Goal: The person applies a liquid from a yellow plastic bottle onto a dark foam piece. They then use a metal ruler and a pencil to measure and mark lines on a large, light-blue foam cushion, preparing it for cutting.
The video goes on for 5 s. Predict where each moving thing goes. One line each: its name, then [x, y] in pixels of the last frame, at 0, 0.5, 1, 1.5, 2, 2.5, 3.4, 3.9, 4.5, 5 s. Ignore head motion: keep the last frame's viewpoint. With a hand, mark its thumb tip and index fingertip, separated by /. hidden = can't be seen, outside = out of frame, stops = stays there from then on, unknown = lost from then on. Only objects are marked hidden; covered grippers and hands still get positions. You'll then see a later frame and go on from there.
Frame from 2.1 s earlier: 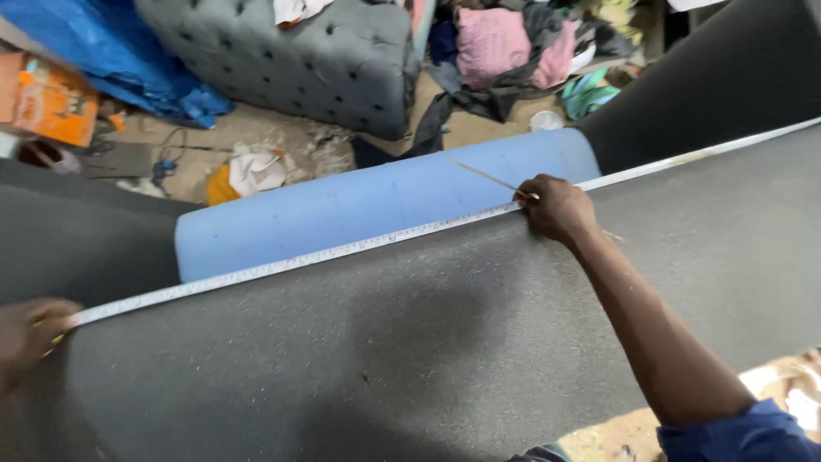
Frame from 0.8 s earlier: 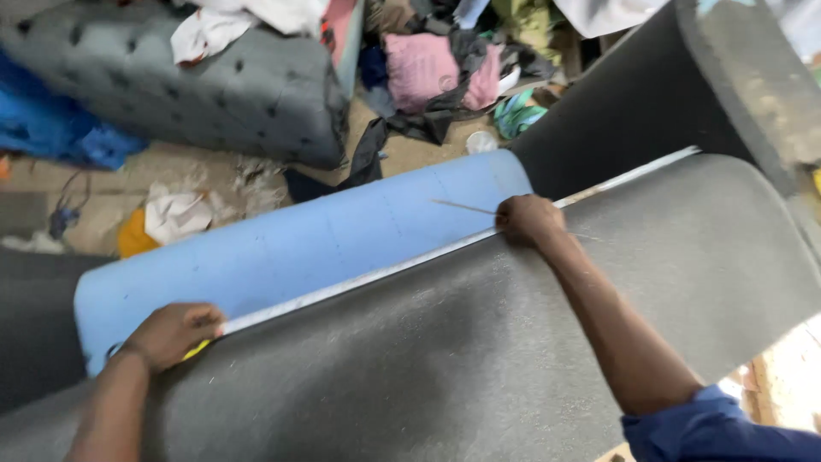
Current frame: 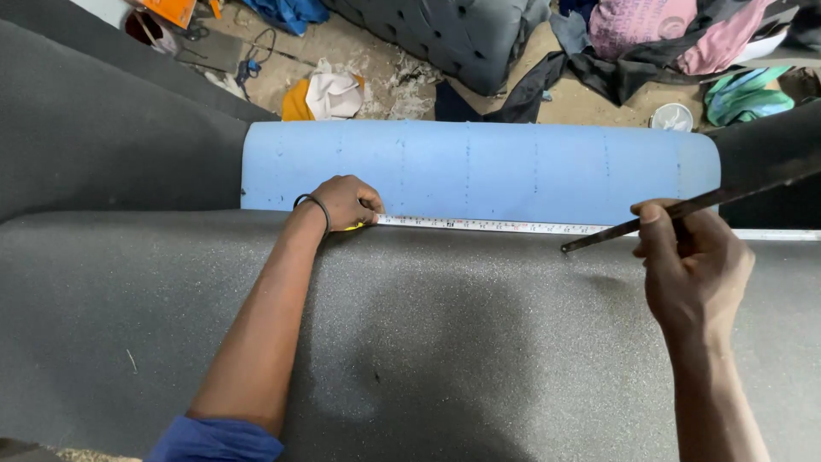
yellow tape measure: [359, 222] [357, 224] [355, 229] [364, 229] [360, 228] [361, 225] [364, 224] [364, 223] [344, 218] [283, 276]
thin metal hacksaw blade: [699, 203] [714, 247] [752, 306] [760, 293] [656, 229] [644, 230] [644, 209] [646, 225] [767, 402] [781, 384]
left hand: [374, 221]/[380, 218] [372, 223]/[378, 224] [374, 226]/[377, 224] [378, 227]/[380, 223] [382, 222]/[385, 214] [383, 220]/[388, 213] [383, 216]/[388, 210] [384, 215]/[386, 211] [359, 219]/[359, 230] [303, 276]/[303, 272]
right hand: [654, 204]/[644, 208] [606, 238]/[598, 237] [605, 261]/[595, 256] [597, 245]/[586, 239] [545, 229]/[534, 224] [538, 230]/[529, 227] [535, 225]/[527, 225] [535, 226]/[528, 228] [659, 322]/[637, 310] [734, 340]/[710, 311]

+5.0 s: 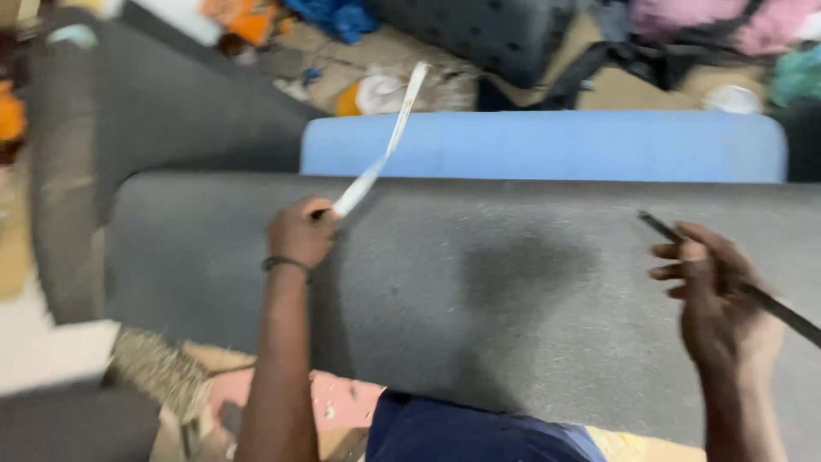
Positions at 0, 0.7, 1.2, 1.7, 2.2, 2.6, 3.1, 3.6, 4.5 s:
yellow tape measure: [321, 214] [398, 327] [454, 304] [478, 324] [505, 358] [685, 404] [729, 419] outside outside
thin metal hacksaw blade: [738, 282] [754, 377] [805, 441] [593, 307] [660, 362] outside outside [695, 383] outside
left hand: [336, 215]/[337, 214] [410, 318]/[413, 315] [470, 300]/[471, 294] [495, 320]/[492, 321] [523, 356]/[518, 363] [709, 406]/[697, 405] [765, 432]/[755, 421] outside outside
right hand: [692, 244]/[678, 227] [642, 299]/[634, 271] [733, 349]/[701, 337] [565, 350]/[579, 330] [639, 415]/[636, 403] outside outside [747, 427]/[749, 423] outside

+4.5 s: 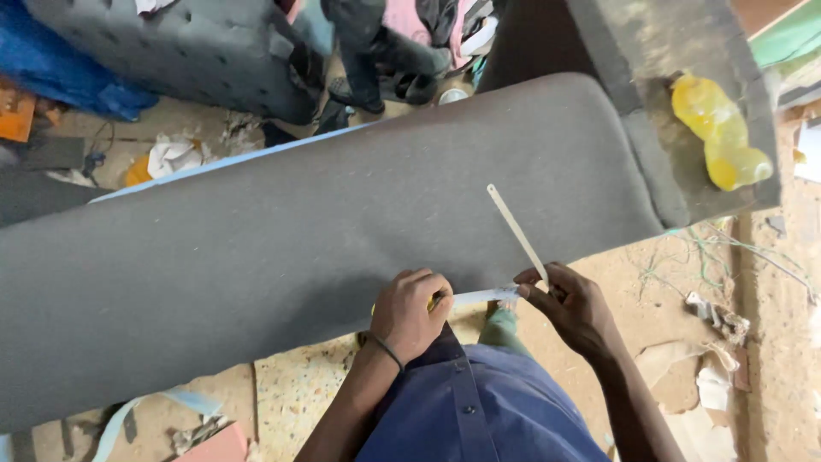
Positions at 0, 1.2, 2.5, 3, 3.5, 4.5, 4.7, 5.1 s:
yellow tape measure: [434, 303] [527, 187] [327, 262] [256, 284] [263, 282] [258, 289] stops
thin metal hacksaw blade: [521, 237] [704, 128] [617, 103] hidden hidden [289, 227] [289, 225] [300, 224]
left hand: [446, 298]/[442, 301] [560, 178]/[563, 179] [350, 246]/[349, 247] [284, 273]/[274, 275] [296, 271]/[282, 278] [294, 265]/[284, 270] [293, 266]/[281, 273] [273, 282]/[262, 281]
right hand: [520, 290]/[524, 279] [704, 169]/[698, 171] [613, 150]/[617, 143] unknown

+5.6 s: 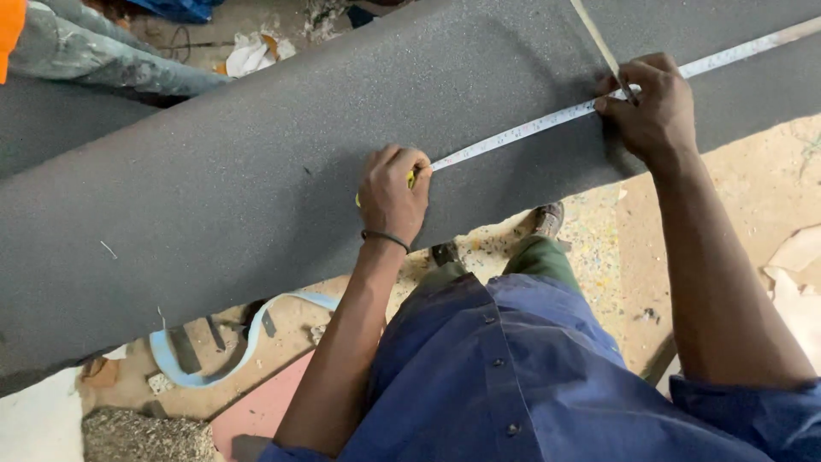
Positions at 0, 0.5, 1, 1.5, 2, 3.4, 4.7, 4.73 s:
thin metal hacksaw blade: [602, 46] [600, 35] [591, 41] [694, 38] [644, 186] [493, 181] [511, 284] [514, 290]
right hand: [600, 110]/[601, 90] [598, 105]/[602, 90] [593, 103]/[602, 84] [667, 55]/[642, 75] [563, 183]/[552, 181] [459, 157]/[459, 141] [458, 235]/[445, 213] [457, 235]/[445, 210]

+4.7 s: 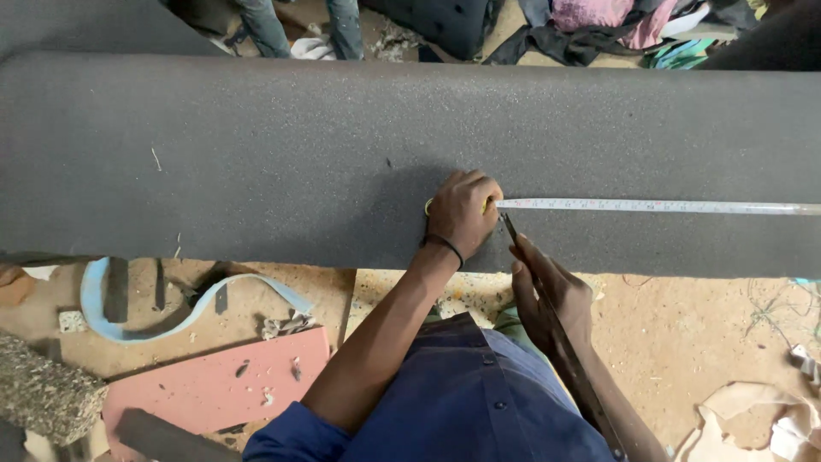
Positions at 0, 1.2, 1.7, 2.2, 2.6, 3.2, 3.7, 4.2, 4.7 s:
yellow tape measure: [481, 205] [475, 205] [459, 337] [505, 337] [541, 323] [528, 322] [510, 303] [509, 295] [513, 295]
thin metal hacksaw blade: [559, 331] [662, 285] [547, 256] [552, 255] [526, 253] [539, 269] [549, 253] [540, 245] [537, 240]
left hand: [491, 208]/[492, 204] [485, 210]/[487, 209] [498, 303]/[501, 309] [525, 284]/[532, 291] [547, 289]/[531, 270] [489, 61]/[479, 89] [498, 46]/[481, 31] [514, 105]/[496, 58] [506, 139]/[498, 59]
right hand: [520, 264]/[516, 238] [583, 262]/[565, 278] [553, 291]/[552, 301] [552, 306]/[553, 310] [535, 325]/[542, 293] [527, 302]/[511, 308] [522, 278]/[504, 285] [519, 272]/[498, 279] [519, 268]/[505, 290]

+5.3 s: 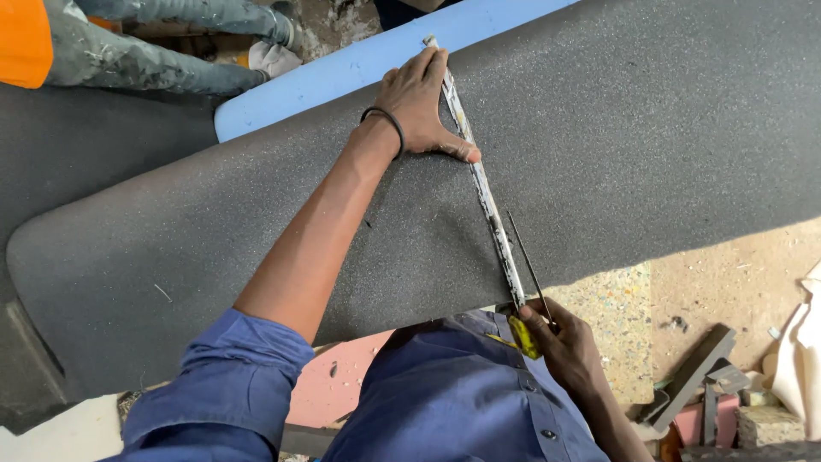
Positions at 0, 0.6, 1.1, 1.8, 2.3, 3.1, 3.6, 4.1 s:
yellow tape measure: [523, 335] [520, 330] [516, 321] [518, 316] [516, 317] [504, 312] [495, 306] [509, 310]
thin metal hacksaw blade: [531, 269] [525, 262] [525, 254] [529, 254] [528, 147] [468, 180] [466, 183] [472, 178]
left hand: [477, 161]/[446, 48] [474, 153]/[442, 38] [499, 199]/[459, 94] [502, 226]/[459, 100] [499, 221]/[458, 107] [479, 155]/[446, 65] [487, 182]/[443, 64] [485, 186]/[444, 62]
right hand: [522, 309]/[522, 323] [519, 303]/[521, 321] [519, 299]/[519, 309] [525, 297]/[529, 301] [498, 223]/[510, 208] [481, 228]/[482, 190] [481, 229]/[486, 193] [483, 218]/[487, 195]

